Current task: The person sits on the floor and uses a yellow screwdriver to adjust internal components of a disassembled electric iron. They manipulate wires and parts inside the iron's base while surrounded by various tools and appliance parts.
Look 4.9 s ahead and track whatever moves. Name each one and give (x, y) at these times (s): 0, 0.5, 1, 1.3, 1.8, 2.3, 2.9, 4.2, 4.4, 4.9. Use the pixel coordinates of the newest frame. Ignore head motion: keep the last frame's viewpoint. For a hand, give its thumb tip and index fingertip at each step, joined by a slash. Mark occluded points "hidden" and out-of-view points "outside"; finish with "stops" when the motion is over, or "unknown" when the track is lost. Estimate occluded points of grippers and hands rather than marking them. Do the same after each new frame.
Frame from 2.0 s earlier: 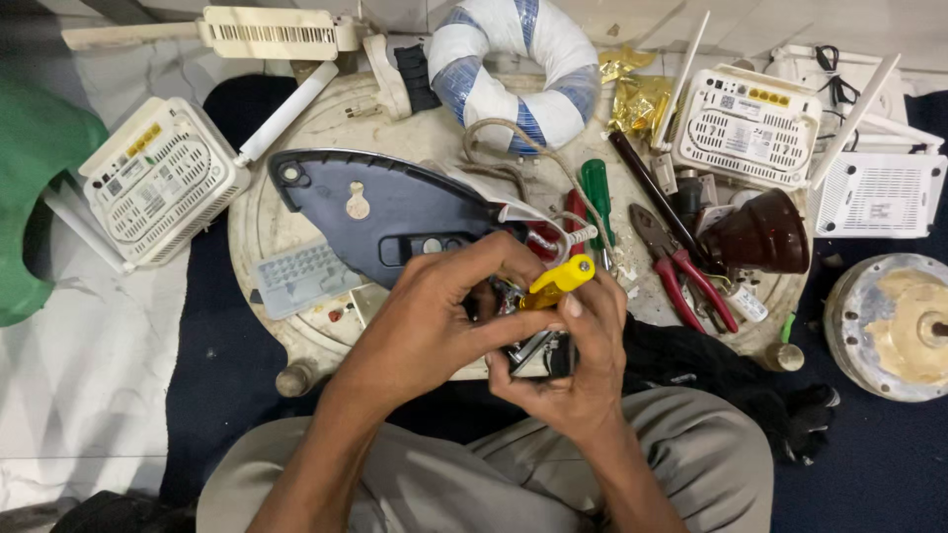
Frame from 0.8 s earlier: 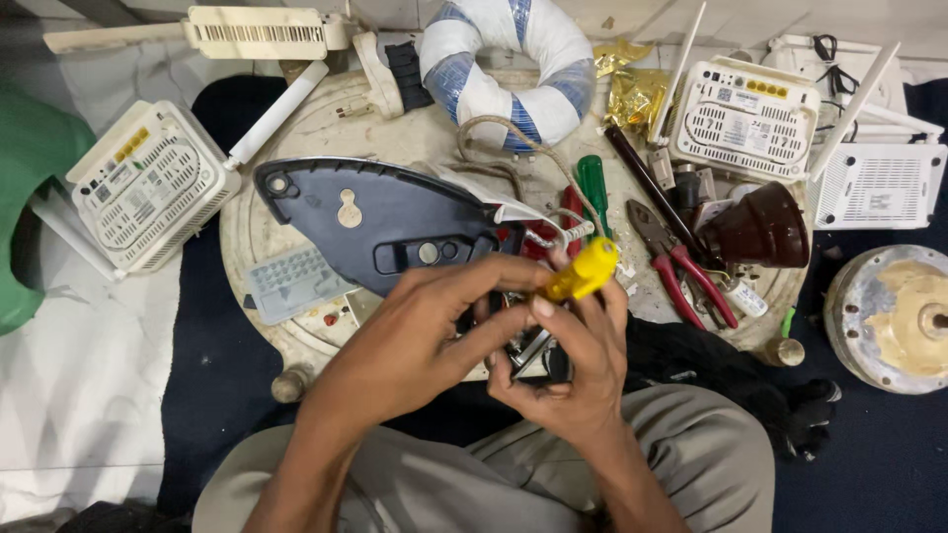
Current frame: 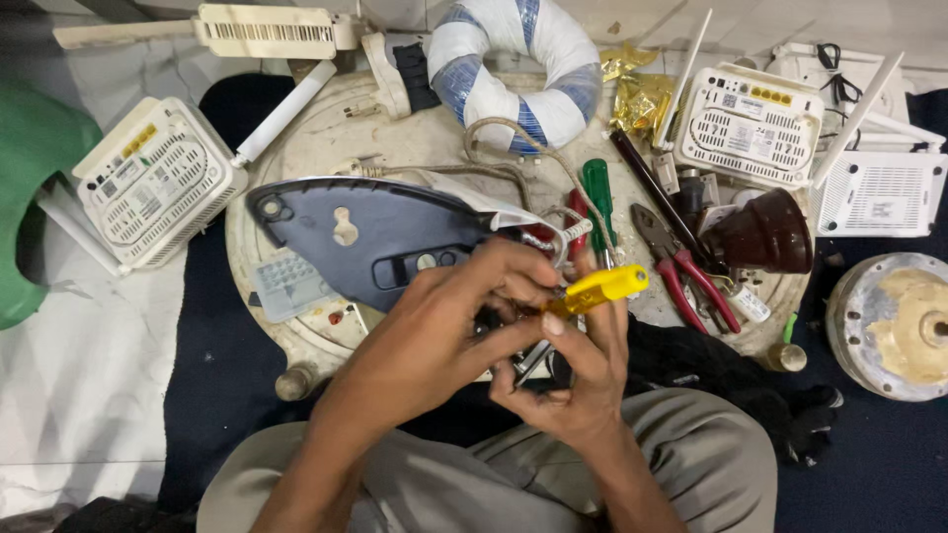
yellow screwdriver: (581, 298) (584, 277) (589, 277) (573, 298) (594, 293) (595, 296) (601, 305) (592, 312) (591, 301) (602, 289)
dark blue iron housing: (378, 238) (383, 234) (396, 228) stops
left hand: (546, 332)/(548, 278) (545, 321)/(549, 280) (546, 322)/(558, 273) (532, 326)/(542, 284) (533, 333)/(551, 287) (533, 324)/(537, 309) (541, 327)/(532, 313) (529, 330)/(538, 313) (533, 333)/(522, 310) (535, 318)/(522, 325)
right hand: (496, 356)/(553, 315) (507, 351)/(563, 296) (509, 348)/(552, 296) (516, 337)/(550, 305) (518, 344)/(542, 298) (516, 340)/(552, 300) (513, 342)/(555, 301) (516, 339)/(550, 308) (517, 344)/(544, 313) (523, 344)/(558, 289)

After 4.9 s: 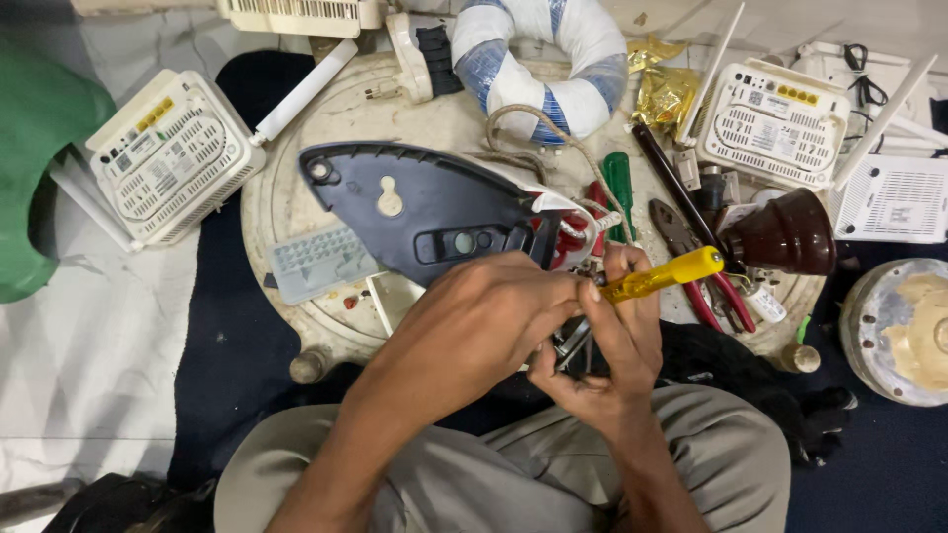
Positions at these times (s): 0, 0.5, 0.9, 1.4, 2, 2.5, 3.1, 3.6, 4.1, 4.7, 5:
yellow screwdriver: (634, 284) (641, 296) (625, 302) (625, 287) (606, 274) (603, 217) (651, 299) (669, 323) (673, 321) (667, 320) (662, 316)
dark blue iron housing: (425, 212) (425, 212) (425, 212) (425, 212) (443, 189) stops
left hand: (566, 312)/(552, 318) (569, 330)/(576, 297) (565, 333)/(559, 303) (565, 322)/(548, 322) (568, 312)/(565, 287) (580, 284)/(568, 258) (580, 300)/(594, 271) (546, 301)/(545, 243) (536, 323)/(551, 308) (543, 305)/(550, 302) (551, 302)/(547, 299)
right hand: (544, 337)/(587, 283) (545, 336)/(588, 281) (543, 338)/(581, 302) (545, 339)/(580, 290) (542, 344)/(588, 311) (541, 345)/(634, 301) (547, 343)/(625, 288) (542, 344)/(670, 266) (536, 342)/(677, 254) (537, 347)/(663, 260) (534, 352)/(653, 258)

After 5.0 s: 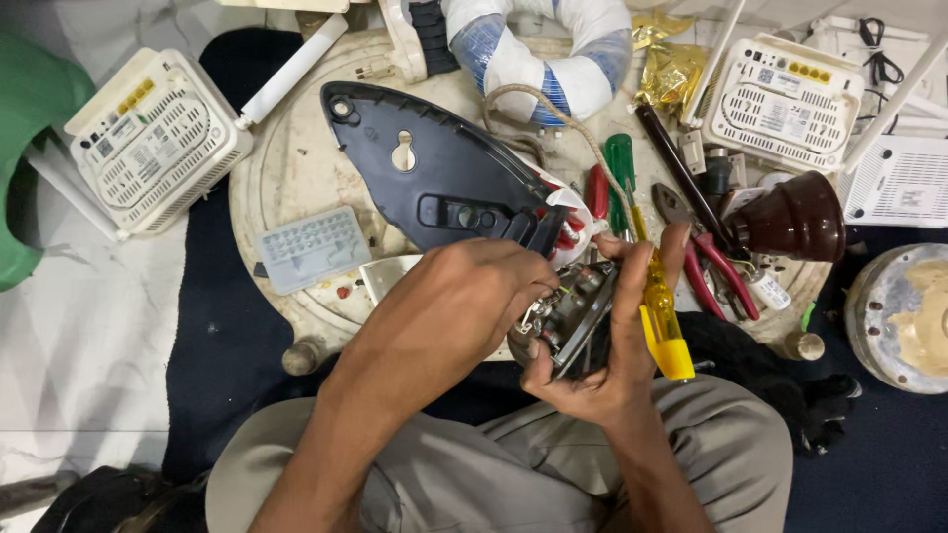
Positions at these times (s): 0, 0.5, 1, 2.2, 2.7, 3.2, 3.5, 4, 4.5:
yellow screwdriver: (658, 303) (648, 303) (654, 295) (660, 295) (633, 303) (623, 276) (564, 233) (563, 232) (584, 240)
dark blue iron housing: (436, 173) (428, 180) (460, 174) (472, 177) (457, 171) (456, 169) (455, 172) (435, 185) (430, 184)
left hand: (543, 290)/(540, 287) (537, 277)/(535, 269) (486, 338)/(489, 317) (478, 363)/(472, 353) (578, 301)/(612, 264) (547, 291)/(574, 242) (568, 269)/(559, 216) (564, 270)/(556, 230) (565, 278)/(574, 238)
right hand: (527, 342)/(648, 243) (529, 341)/(640, 244) (534, 326)/(650, 233) (551, 332)/(643, 243) (533, 342)/(595, 258) (532, 345)/(624, 286) (541, 346)/(666, 254) (530, 347)/(638, 260) (522, 350)/(592, 251)

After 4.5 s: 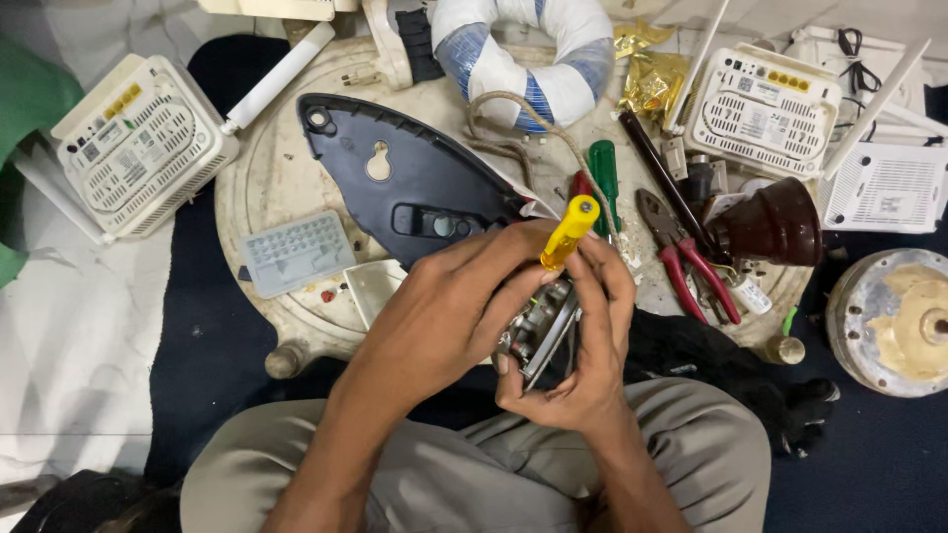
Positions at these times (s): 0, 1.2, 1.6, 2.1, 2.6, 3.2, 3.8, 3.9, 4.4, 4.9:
yellow screwdriver: (563, 240) (593, 272) (600, 269) (604, 261) (601, 258) (586, 257) (559, 262) (548, 257) (568, 250) (578, 265)
dark blue iron housing: (410, 184) (408, 185) (397, 188) (405, 182) (404, 181) (404, 181) (394, 181) (399, 182) (399, 182) (390, 187)
left hand: (544, 278)/(554, 238) (551, 299)/(571, 251) (551, 288)/(549, 263) (553, 288)/(557, 259) (557, 286)/(584, 212) (575, 294)/(590, 233) (570, 296)/(564, 230) (556, 292)/(564, 219) (554, 286)/(557, 224) (560, 293)/(567, 237)
right hand: (505, 350)/(573, 251) (492, 353)/(587, 252) (484, 357)/(603, 247) (499, 348)/(608, 282) (501, 350)/(566, 264) (496, 350)/(592, 297) (490, 355)/(595, 260) (493, 353)/(594, 255) (493, 354)/(591, 257) (488, 358)/(584, 263)

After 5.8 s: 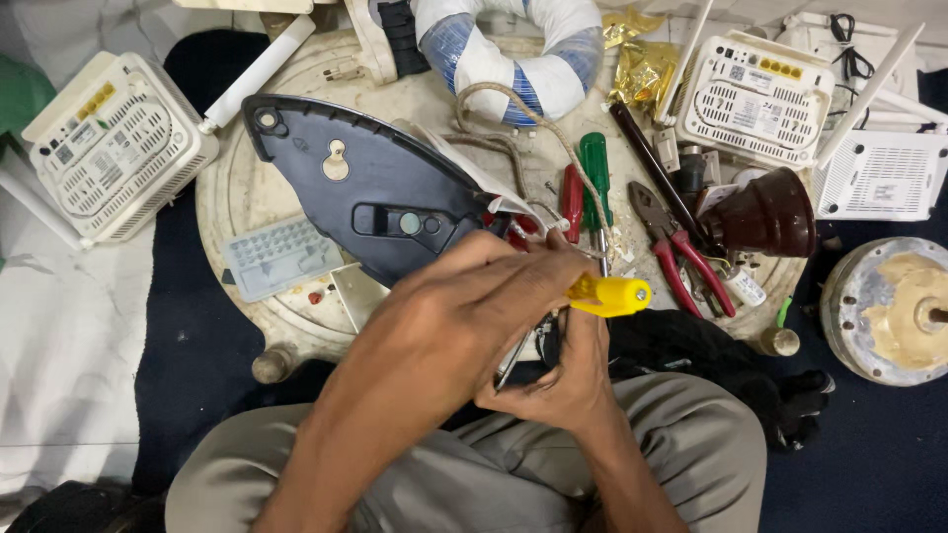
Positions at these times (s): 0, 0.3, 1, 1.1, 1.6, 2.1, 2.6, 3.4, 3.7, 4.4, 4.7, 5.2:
yellow screwdriver: (595, 295) (605, 303) (593, 301) (586, 290) (593, 281) (614, 278) (618, 277) (575, 270) (583, 265) (552, 292) (570, 264) (584, 284)
left hand: (517, 329)/(570, 258) (549, 331)/(579, 274) (564, 312)/(567, 271) (564, 310)/(571, 261) (565, 309)/(583, 237) (551, 283)/(578, 205) (560, 299)/(585, 250) (529, 299)/(560, 241) (545, 295)/(551, 241) (533, 292)/(522, 265) (550, 287)/(531, 264) (543, 302)/(553, 269)
right hand: (472, 360)/(565, 251) (458, 365)/(546, 266) (465, 371)/(572, 255) (469, 378)/(616, 273) (473, 364)/(653, 289) (479, 348)/(602, 268) (482, 357)/(601, 281) (470, 361)/(637, 251) (461, 360)/(606, 250) (458, 339)/(582, 256) (448, 365)/(606, 289) (473, 357)/(596, 293)

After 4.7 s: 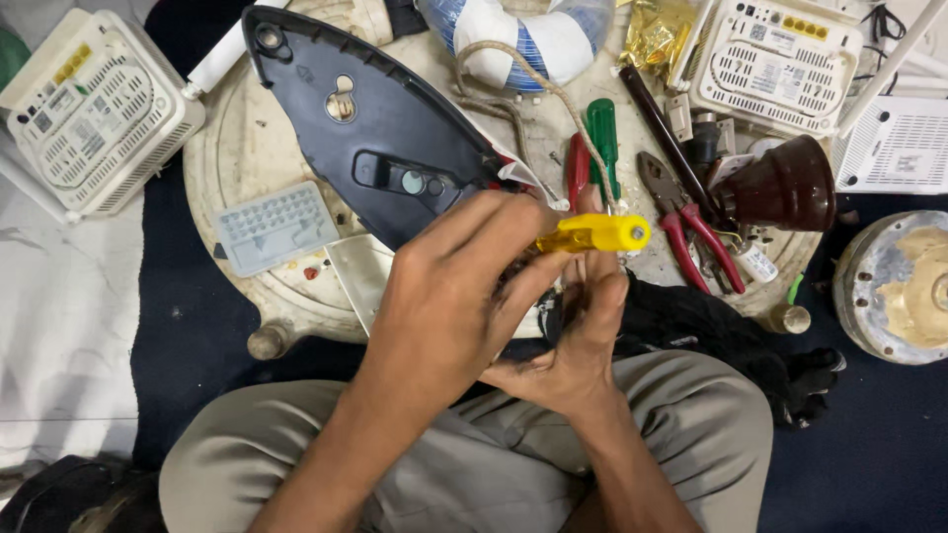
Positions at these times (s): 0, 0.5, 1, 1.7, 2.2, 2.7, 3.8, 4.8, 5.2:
yellow screwdriver: (581, 235) (596, 257) (638, 254) (638, 251) (634, 265) (602, 226) (562, 216) (601, 277) (603, 261)
metal iron soleplate assembly: (539, 314) (529, 314) (542, 309) (537, 312) (547, 323) (550, 302) (519, 301) (543, 313) (549, 305)
dark blue iron housing: (379, 136) (386, 136) (388, 133) (388, 129) (386, 133) (424, 112) (369, 146) (372, 155) (371, 157)
left hand: (559, 261)/(538, 235) (551, 277)/(562, 240) (626, 291)/(664, 221) (593, 277)/(627, 232) (578, 316)/(610, 252) (580, 269)/(603, 192) (535, 254)/(562, 186) (526, 292)/(586, 227) (531, 282)/(578, 226)
right hand: (448, 344)/(620, 262) (475, 335)/(607, 267) (486, 320)/(566, 234) (492, 330)/(630, 252) (473, 341)/(571, 257) (489, 318)/(631, 214) (468, 330)/(578, 232) (467, 317)/(563, 213) (468, 315)/(567, 209)

